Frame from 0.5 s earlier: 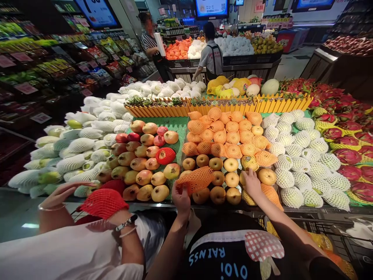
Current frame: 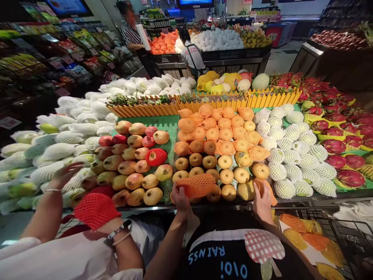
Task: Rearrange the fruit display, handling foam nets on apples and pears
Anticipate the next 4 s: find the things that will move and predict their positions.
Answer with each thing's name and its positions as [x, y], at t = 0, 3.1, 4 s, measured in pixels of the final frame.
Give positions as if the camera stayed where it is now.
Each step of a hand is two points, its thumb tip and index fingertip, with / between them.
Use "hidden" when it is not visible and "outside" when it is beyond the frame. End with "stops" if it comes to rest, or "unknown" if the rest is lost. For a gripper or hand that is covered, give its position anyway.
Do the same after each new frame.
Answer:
orange foam net: [197, 186] hidden [189, 208]
yellow foam net: [245, 191] hidden [186, 187]
round golden pear: [249, 190] [238, 189] [244, 190]
right hand: [255, 195]/[252, 185] [236, 197]/[239, 180] [242, 163]/[251, 163]

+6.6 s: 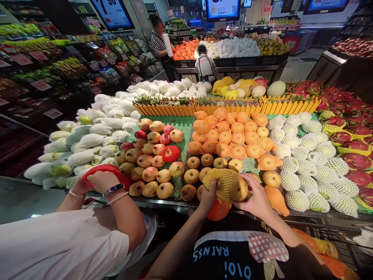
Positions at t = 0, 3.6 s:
round golden pear: [238, 188] [253, 165]
left hand: [216, 177]/[217, 176] [241, 203]/[245, 201]
right hand: [232, 199]/[238, 176] [314, 218]/[314, 211]

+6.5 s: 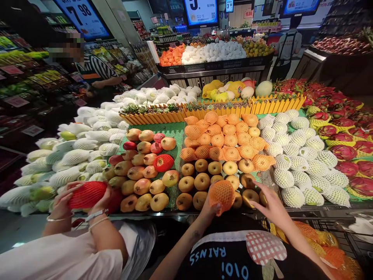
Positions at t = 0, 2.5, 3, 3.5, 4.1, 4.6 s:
round golden pear: [222, 196] [226, 190] [254, 190] [263, 180] stops
orange foam net: [263, 162] [263, 162] [263, 162] [263, 162] [258, 157] [226, 198]
round golden pear: [262, 162] [262, 162] [262, 162] [262, 162] [258, 158] [225, 197]
left hand: [219, 205]/[223, 187] [216, 187]/[230, 182] [232, 200]/[240, 206] [218, 198]/[224, 199] [212, 198]/[219, 199] [240, 214]/[219, 178]
right hand: [250, 202]/[252, 183] [295, 213]/[300, 202] [246, 194]/[254, 180] [262, 183]/[260, 172] [259, 165]/[260, 153] [229, 209]/[225, 175]

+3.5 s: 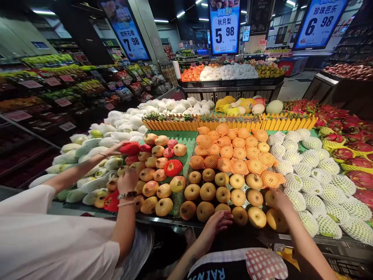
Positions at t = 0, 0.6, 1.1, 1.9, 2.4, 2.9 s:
orange foam net: [272, 180] [267, 174] [234, 212] [227, 209] [224, 200] [187, 182]
round golden pear: [271, 180] [267, 174] [234, 211] [227, 209] [226, 198] [239, 190]
left hand: [224, 211]/[230, 214] [219, 210]/[225, 212] [247, 231]/[227, 190] [235, 207]/[214, 188] [228, 212]/[223, 185] [179, 189]/[181, 184]
right hand: [270, 202]/[269, 190] [267, 182]/[269, 170] [236, 223]/[234, 187] [244, 222]/[236, 229] unknown

